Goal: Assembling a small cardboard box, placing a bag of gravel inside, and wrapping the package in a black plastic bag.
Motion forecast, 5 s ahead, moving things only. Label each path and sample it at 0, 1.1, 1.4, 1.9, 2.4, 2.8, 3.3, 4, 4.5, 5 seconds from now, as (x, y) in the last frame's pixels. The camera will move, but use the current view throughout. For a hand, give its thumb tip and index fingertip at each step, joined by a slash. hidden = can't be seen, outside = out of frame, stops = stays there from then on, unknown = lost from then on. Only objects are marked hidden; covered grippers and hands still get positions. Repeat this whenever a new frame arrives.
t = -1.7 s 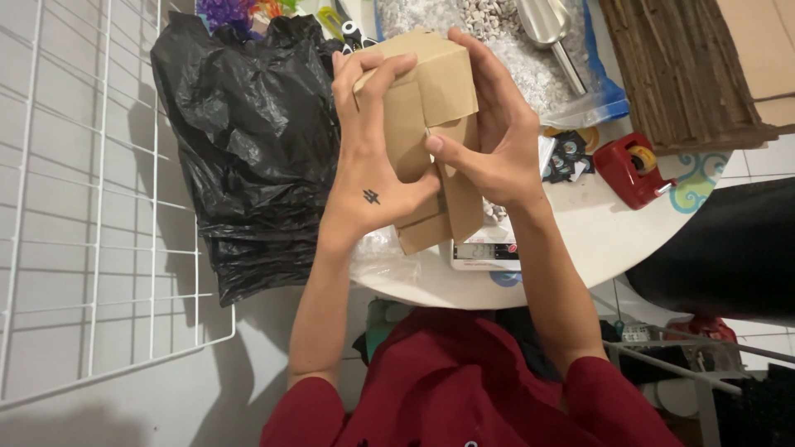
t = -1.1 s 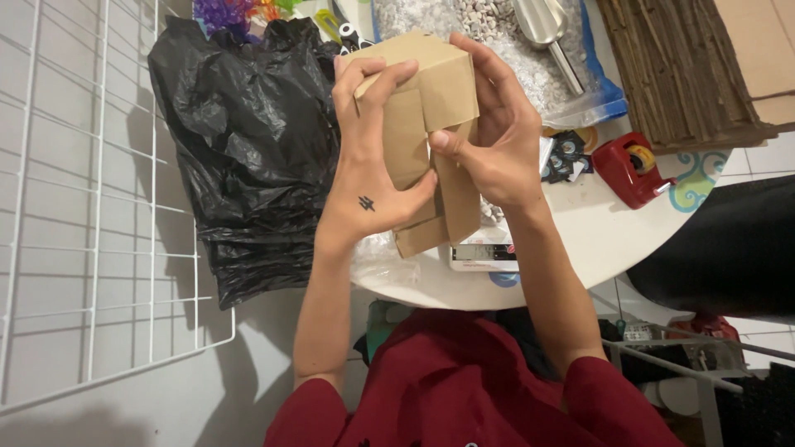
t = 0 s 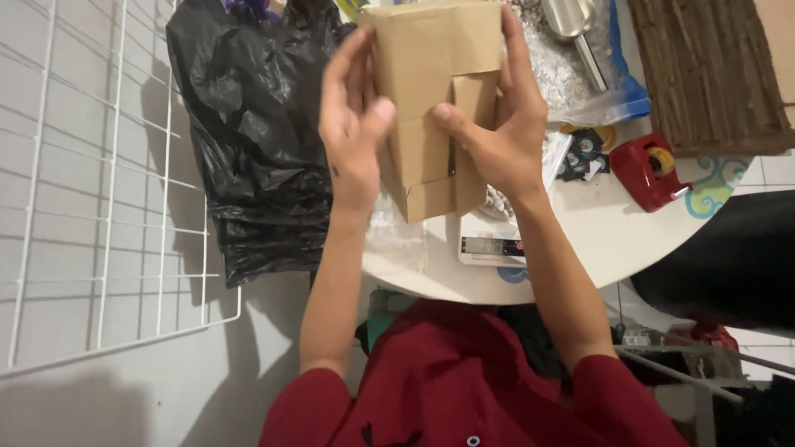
small brown cardboard box: (435, 106) (450, 93) (445, 96) (453, 96) (435, 92) (398, 67) (412, 155) (418, 175) (422, 188) (429, 178)
left hand: (393, 105)/(363, 38) (425, 131)/(369, 48) (420, 130)/(366, 48) (428, 139)/(371, 57) (420, 130)/(358, 53) (429, 160)/(360, 69) (392, 200)/(363, 148) (400, 269)/(396, 223) (419, 290)/(385, 259) (430, 284)/(404, 256)
right hand: (437, 103)/(512, 4) (462, 139)/(511, 30) (461, 142)/(508, 26) (462, 122)/(512, 30) (473, 130)/(514, 46) (486, 141)/(498, 87) (438, 248)/(453, 193) (481, 272)/(482, 208) (484, 223)/(494, 206) (442, 212)/(439, 220)

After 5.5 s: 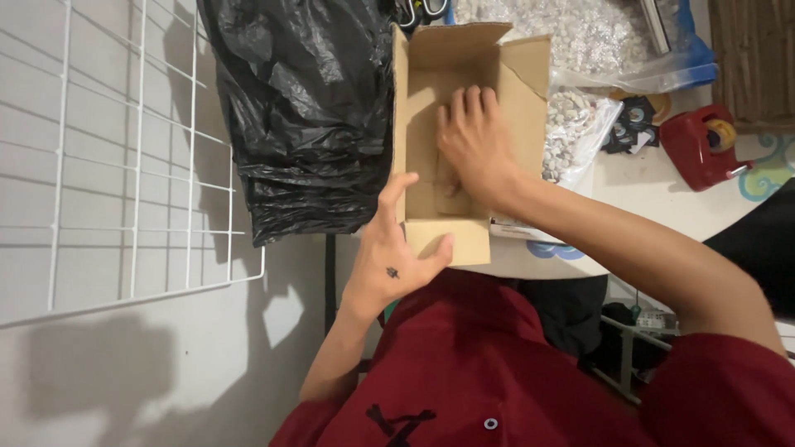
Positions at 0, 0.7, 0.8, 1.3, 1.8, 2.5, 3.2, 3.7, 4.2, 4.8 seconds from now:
small brown cardboard box: (457, 143) (461, 133) (457, 135) (449, 134) (455, 136) (445, 131) (448, 139) (441, 126) (450, 127) (445, 122)
left hand: (449, 243)/(410, 175) (467, 221)/(393, 146) (459, 219)/(385, 148) (445, 215)/(400, 155) (444, 216)/(411, 167) (456, 205)/(439, 151) (489, 275)/(466, 183) (463, 192)/(450, 154) (460, 199)/(397, 156) (502, 210)/(440, 164)
right hand: (456, 193)/(450, 118) (452, 195)/(445, 103) (450, 196)/(434, 97) (446, 194)/(419, 94) (482, 128)/(560, 43) (466, 120)/(461, 89) (479, 127)/(468, 65) (475, 131)/(470, 70) (455, 187)/(471, 62) (480, 91)/(466, 73)

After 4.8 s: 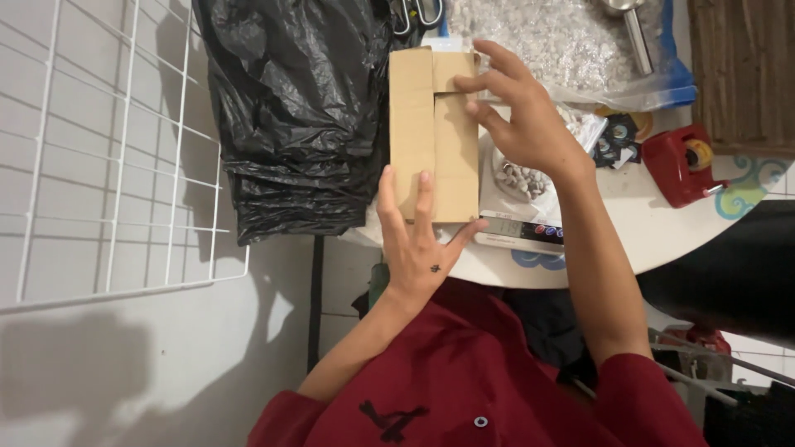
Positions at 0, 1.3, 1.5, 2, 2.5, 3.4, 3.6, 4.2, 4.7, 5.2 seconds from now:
small brown cardboard box: (434, 134) (439, 102) (459, 109) (433, 139) (441, 137) (438, 139) (440, 140) (442, 137) (437, 136) (451, 138)
left hand: (487, 223)/(428, 176) (409, 18)/(417, 11) (454, 27)/(461, 23) (460, 66)/(458, 66) (415, 176)/(442, 154) (458, 203)/(464, 176) (464, 207)/(466, 193) (466, 217)/(468, 226) (474, 234)/(434, 189) (458, 206)/(439, 190)
right hand: (469, 106)/(456, 89) (455, 197)/(516, 161) (462, 206)/(506, 181) (452, 181)/(437, 141) (470, 190)/(449, 149) (478, 227)/(463, 176) (489, 221)/(488, 181) (481, 212)/(488, 178) (478, 199)/(459, 168) (510, 212)/(500, 166)

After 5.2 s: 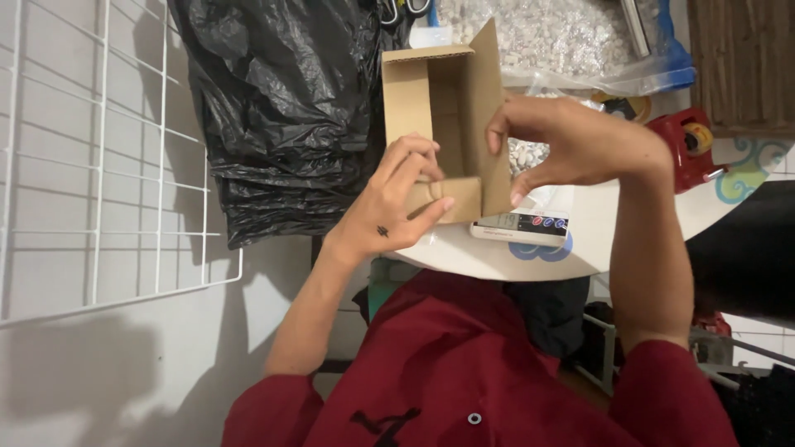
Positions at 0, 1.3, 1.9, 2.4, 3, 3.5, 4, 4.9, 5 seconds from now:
small brown cardboard box: (443, 130) (428, 132) (428, 135) (422, 128) (419, 128) (416, 126) (423, 126) stops
left hand: (452, 201)/(433, 185) (460, 217)/(414, 53) (409, 94)/(401, 79) (412, 91)/(413, 61) (440, 100)/(408, 49) (437, 104)/(403, 60) (439, 117)/(412, 68) (465, 125)/(424, 59) (469, 130)/(423, 57)
right hand: (506, 204)/(495, 158) (433, 189)/(438, 121) (429, 191)/(440, 130) (405, 202)/(413, 134) (442, 173)/(449, 161) (445, 79)/(452, 84) (449, 109)/(458, 95) (454, 48)/(486, 69) (455, 45)/(485, 68)

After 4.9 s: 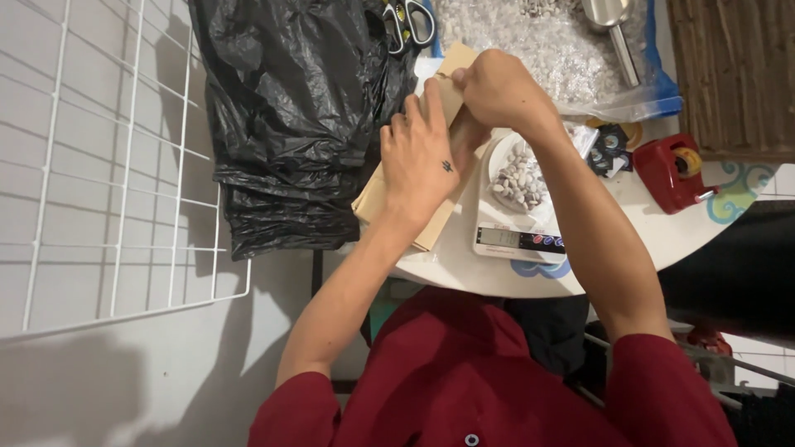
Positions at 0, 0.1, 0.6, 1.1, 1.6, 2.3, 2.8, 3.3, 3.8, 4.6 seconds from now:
small brown cardboard box: (431, 148) (431, 149) (430, 146) (430, 148) (424, 153) (424, 153) (422, 155) (427, 157) (430, 156) (480, 109)
left hand: (468, 147)/(432, 83) (473, 152)/(430, 81) (460, 113)/(431, 95) (433, 133)/(446, 101) (442, 98)/(429, 95) (416, 87)/(405, 87) (433, 116)/(432, 114) (393, 131)/(421, 87) (411, 134)/(398, 104) (462, 119)/(417, 43)
right hand: (459, 76)/(489, 95) (460, 72)/(488, 94) (475, 86)/(490, 21) (485, 78)/(476, 48) (491, 82)/(476, 69) (486, 89)/(478, 93) (460, 131)/(449, 98) (480, 110)/(466, 93) (480, 107)/(483, 129) (536, 95)/(543, 27)

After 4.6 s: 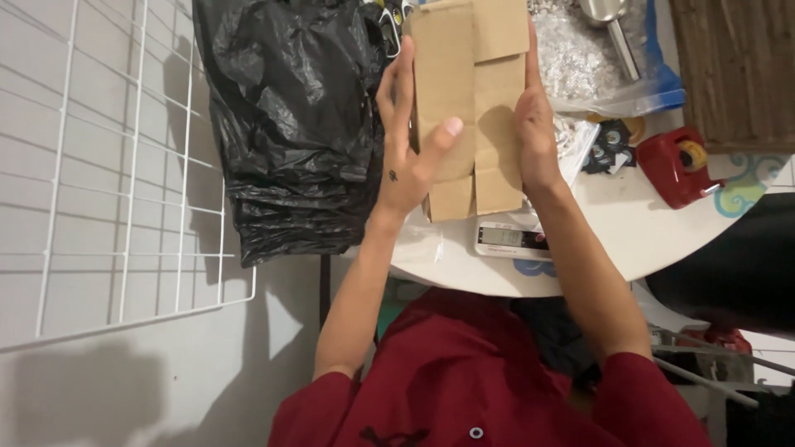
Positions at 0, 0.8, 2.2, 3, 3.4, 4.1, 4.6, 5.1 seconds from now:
small brown cardboard box: (470, 109) (464, 117) (423, 146) (417, 131) (422, 139) (433, 156) (427, 126) (415, 117)
left hand: (453, 120)/(404, 48) (453, 115)/(385, 24) (424, 132)/(376, 70) (387, 111)/(356, 48) (364, 120)/(338, 78) (385, 185)/(375, 121) (377, 150)/(375, 85) (289, 143)/(235, 129)
right hand: (525, 93)/(530, 23) (506, 114)/(518, 47) (433, 99)/(423, 56) (432, 119)/(463, 55) (494, 129)/(499, 91) (465, 237)/(439, 238) (447, 203)/(433, 210) (495, 203)/(450, 197)

